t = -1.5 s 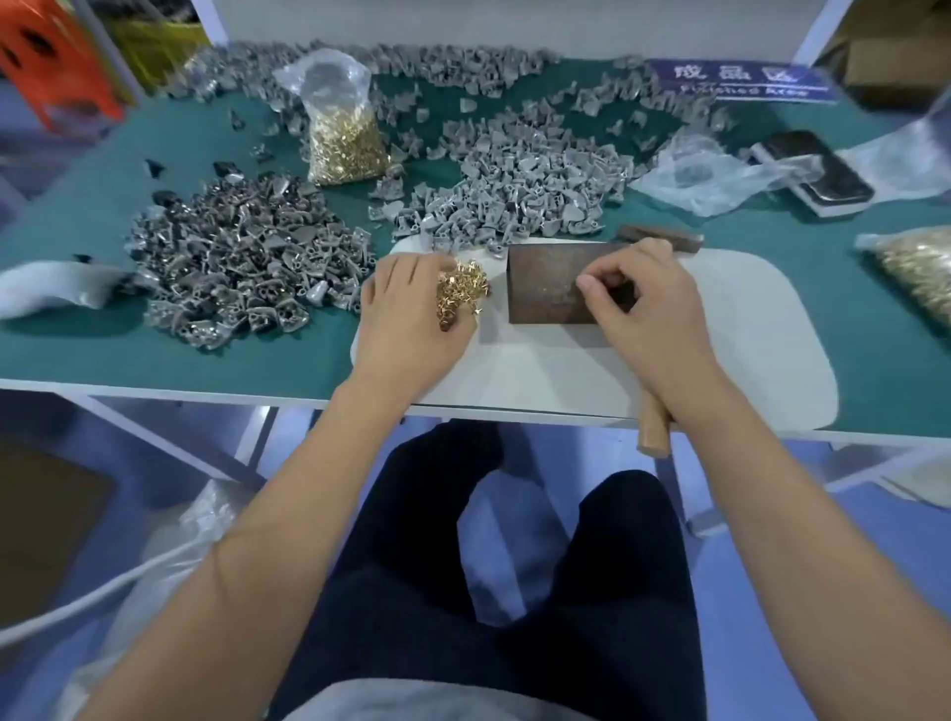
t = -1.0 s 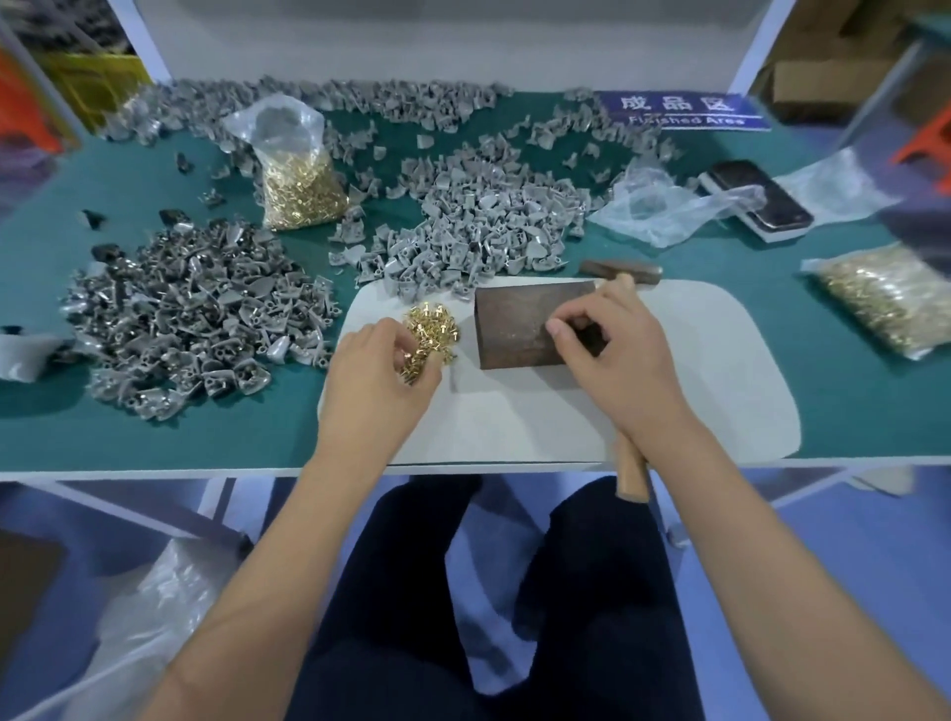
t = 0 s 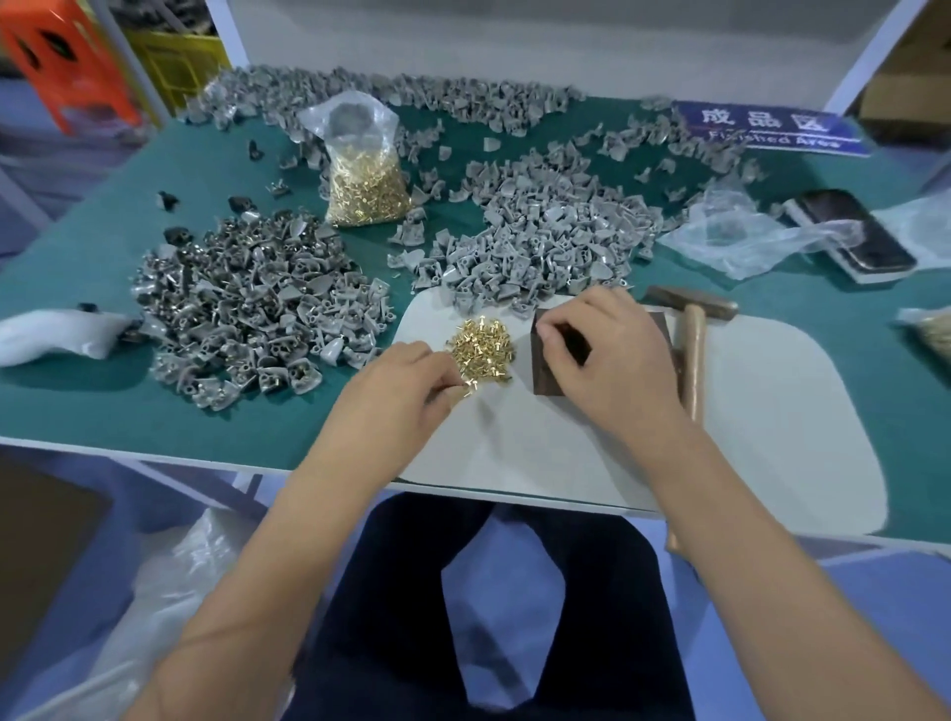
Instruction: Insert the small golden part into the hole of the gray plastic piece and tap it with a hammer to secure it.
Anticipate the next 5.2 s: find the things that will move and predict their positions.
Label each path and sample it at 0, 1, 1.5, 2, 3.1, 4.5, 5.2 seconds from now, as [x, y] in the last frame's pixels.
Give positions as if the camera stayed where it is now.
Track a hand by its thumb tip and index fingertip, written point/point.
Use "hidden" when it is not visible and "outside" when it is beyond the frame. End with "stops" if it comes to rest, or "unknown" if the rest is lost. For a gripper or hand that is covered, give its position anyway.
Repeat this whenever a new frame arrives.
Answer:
gray plastic piece: hidden hidden hidden hidden [520, 313] [569, 334] [574, 348]
small golden rivet: [468, 388] [528, 334] [580, 309] [602, 366] [602, 366] [619, 347] [630, 342]
left hand: [457, 390]/[453, 388] [502, 320]/[498, 339] [558, 290]/[560, 309] [512, 302]/[521, 291] [517, 309]/[520, 302] [550, 340]/[554, 332] [570, 379]/[580, 378]
right hand: [551, 325]/[551, 329] [537, 331]/[544, 299] [579, 305]/[573, 300] [656, 282]/[649, 273] [577, 371]/[582, 333] [596, 339]/[597, 341] [620, 329]/[610, 332]

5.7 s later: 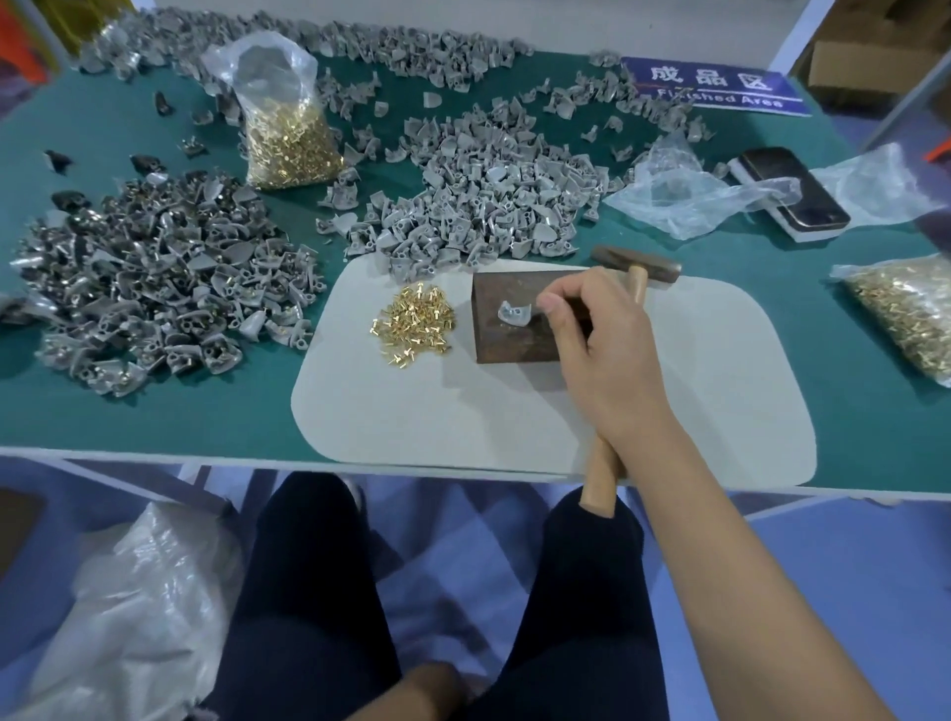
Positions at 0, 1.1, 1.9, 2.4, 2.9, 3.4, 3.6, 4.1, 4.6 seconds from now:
gray plastic piece: [514, 314] [514, 314] [519, 308] [530, 299] [527, 302] [522, 300] [521, 300] [526, 294] [530, 292]
small golden rivet: hidden hidden [527, 310] [497, 276] [489, 249] [508, 254] [510, 256] [517, 241] [519, 217]

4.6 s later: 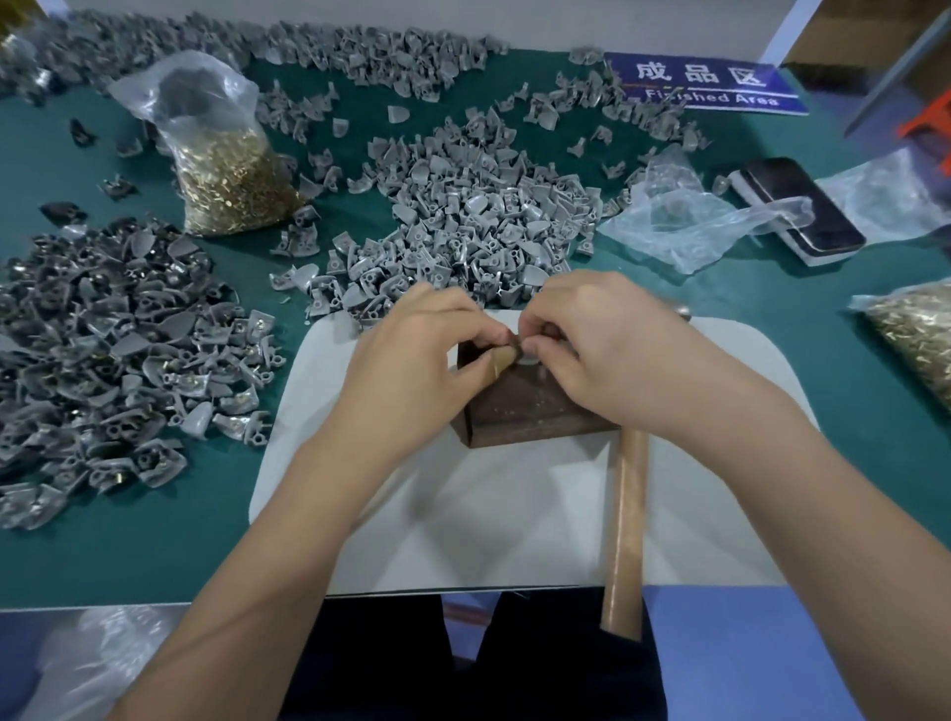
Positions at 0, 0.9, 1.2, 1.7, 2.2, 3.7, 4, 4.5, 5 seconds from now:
wooden-handled hammer: [633, 434] [633, 434] [633, 434] [636, 432] [732, 424] [671, 370] [647, 386] [684, 356] [675, 362]
gray plastic piece: [525, 354] [522, 338] [525, 324] [521, 320] [528, 322] [535, 335] stops
left hand: [507, 351]/[508, 343] [510, 350]/[509, 340] [514, 351]/[508, 345] [527, 347]/[513, 347] stops
right hand: [524, 337]/[526, 347] [529, 346]/[520, 355] [533, 347]/[521, 347] [620, 392]/[634, 372] [731, 458]/[760, 432] [648, 333]/[624, 277] [633, 350]/[601, 298] [658, 331]/[634, 269] [653, 333]/[629, 276]

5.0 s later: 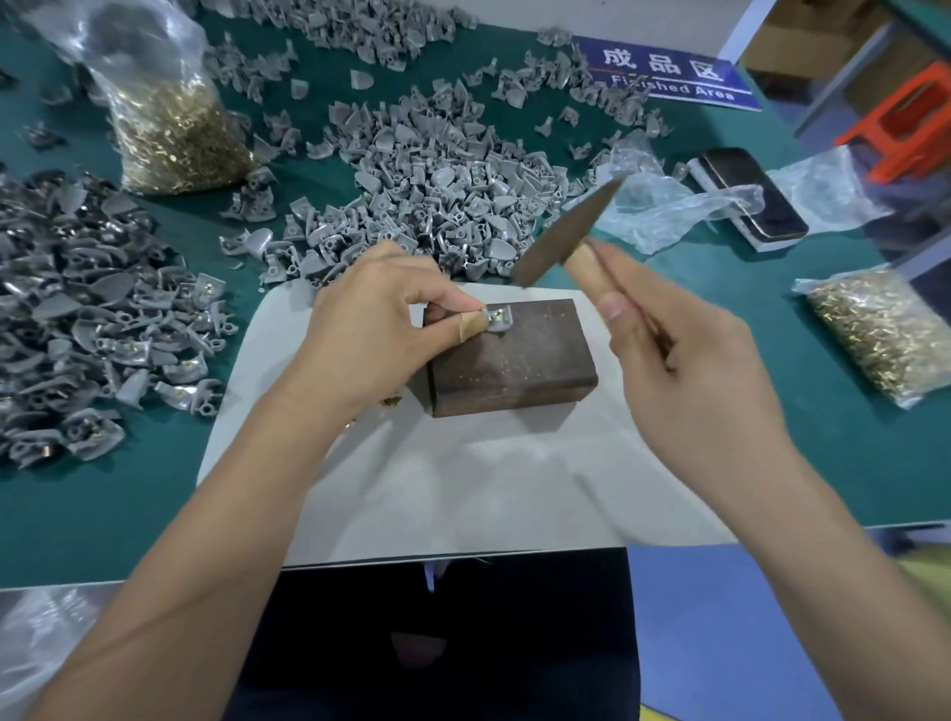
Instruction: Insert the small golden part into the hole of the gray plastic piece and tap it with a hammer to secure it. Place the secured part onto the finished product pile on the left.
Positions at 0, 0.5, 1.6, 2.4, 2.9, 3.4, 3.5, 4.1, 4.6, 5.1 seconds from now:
wooden-handled hammer: [636, 324] [706, 365] [660, 391] stops
gray plastic piece: [498, 317] [497, 317] [141, 359] hidden hidden hidden hidden hidden hidden hidden
gray plastic piece: hidden hidden hidden hidden hidden hidden [343, 294] [210, 253] [214, 278] [271, 303]
left hand: [494, 313]/[486, 310] [487, 311]/[482, 309] [134, 369]/[124, 358] [74, 316]/[78, 312] [309, 293]/[311, 281] [344, 300]/[350, 287] [329, 294]/[337, 280] [215, 255]/[264, 289] [214, 290]/[211, 253] [284, 301]/[268, 268]
right hand: [616, 298]/[593, 242] [667, 313]/[650, 283] [151, 342]/[147, 358] [168, 265]/[168, 276] [394, 263]/[387, 271] [412, 292]/[403, 299] [410, 295]/[401, 303] [340, 321]/[333, 323] [384, 375]/[382, 367] [393, 385]/[407, 383]

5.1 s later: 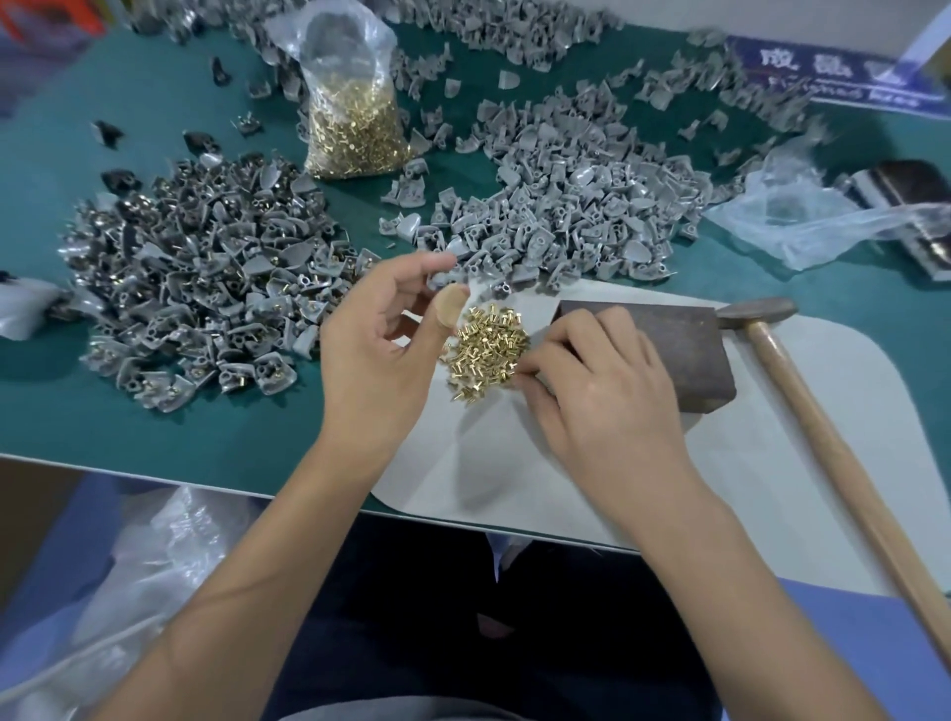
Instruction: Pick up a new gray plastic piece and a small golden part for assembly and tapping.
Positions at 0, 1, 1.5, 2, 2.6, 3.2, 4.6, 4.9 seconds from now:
gray plastic piece: [444, 278] [657, 346] [645, 288] [645, 197] [637, 270] [628, 266] stops
small golden rivet: [514, 376] [680, 344] [657, 278] [662, 198] [640, 260] [629, 260] stops
dark metal block: [643, 354] [647, 361] [638, 318] [623, 303] stops
left hand: [455, 277]/[448, 246] [646, 343]/[647, 331] [631, 282]/[640, 275] [621, 213]/[627, 202] [630, 263]/[628, 259] stops
right hand: [526, 368]/[536, 369] [696, 348]/[693, 325] [671, 299]/[658, 278] [671, 202]/[661, 188] [649, 254]/[651, 259] [638, 248]/[631, 263] [640, 264]/[637, 275] [636, 269]/[637, 270]

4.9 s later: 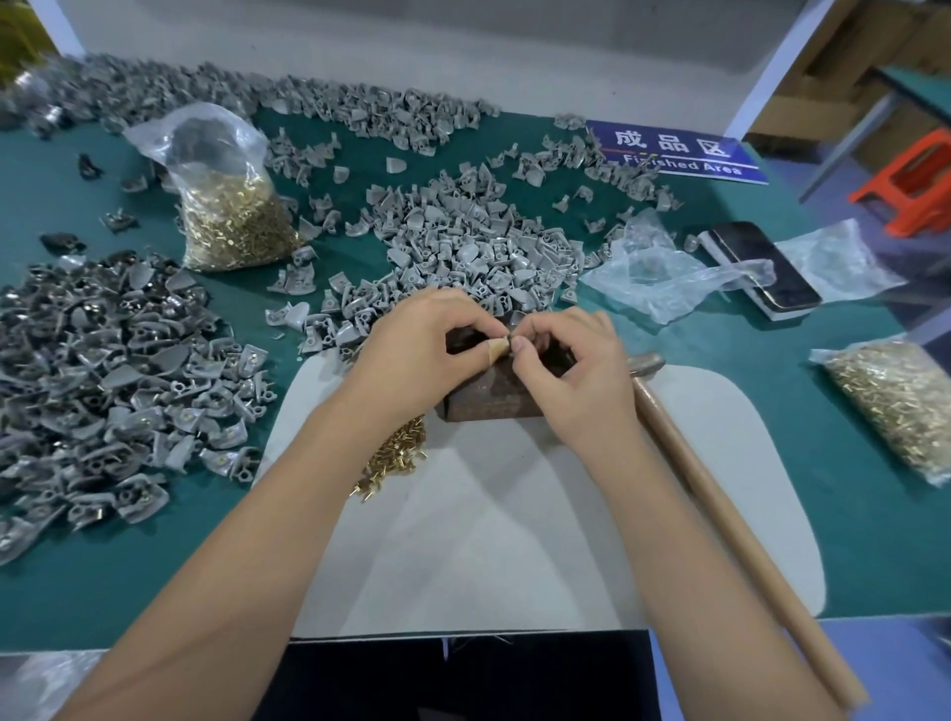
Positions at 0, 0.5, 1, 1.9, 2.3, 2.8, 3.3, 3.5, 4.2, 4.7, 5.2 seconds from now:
wooden-handled hammer: [704, 485] [704, 485] [704, 485] [704, 485] [704, 485] [704, 485] [704, 485] [704, 485] [704, 485] [694, 473] [653, 394]
right hand: [517, 343]/[516, 347] [522, 346]/[523, 352] [518, 343]/[514, 346] [513, 338]/[512, 338] [516, 337]/[517, 346] [516, 338]/[516, 347] [516, 340]/[516, 353] [514, 342]/[514, 347] [530, 345]/[525, 315] [667, 433]/[676, 424] [618, 358]/[605, 372]

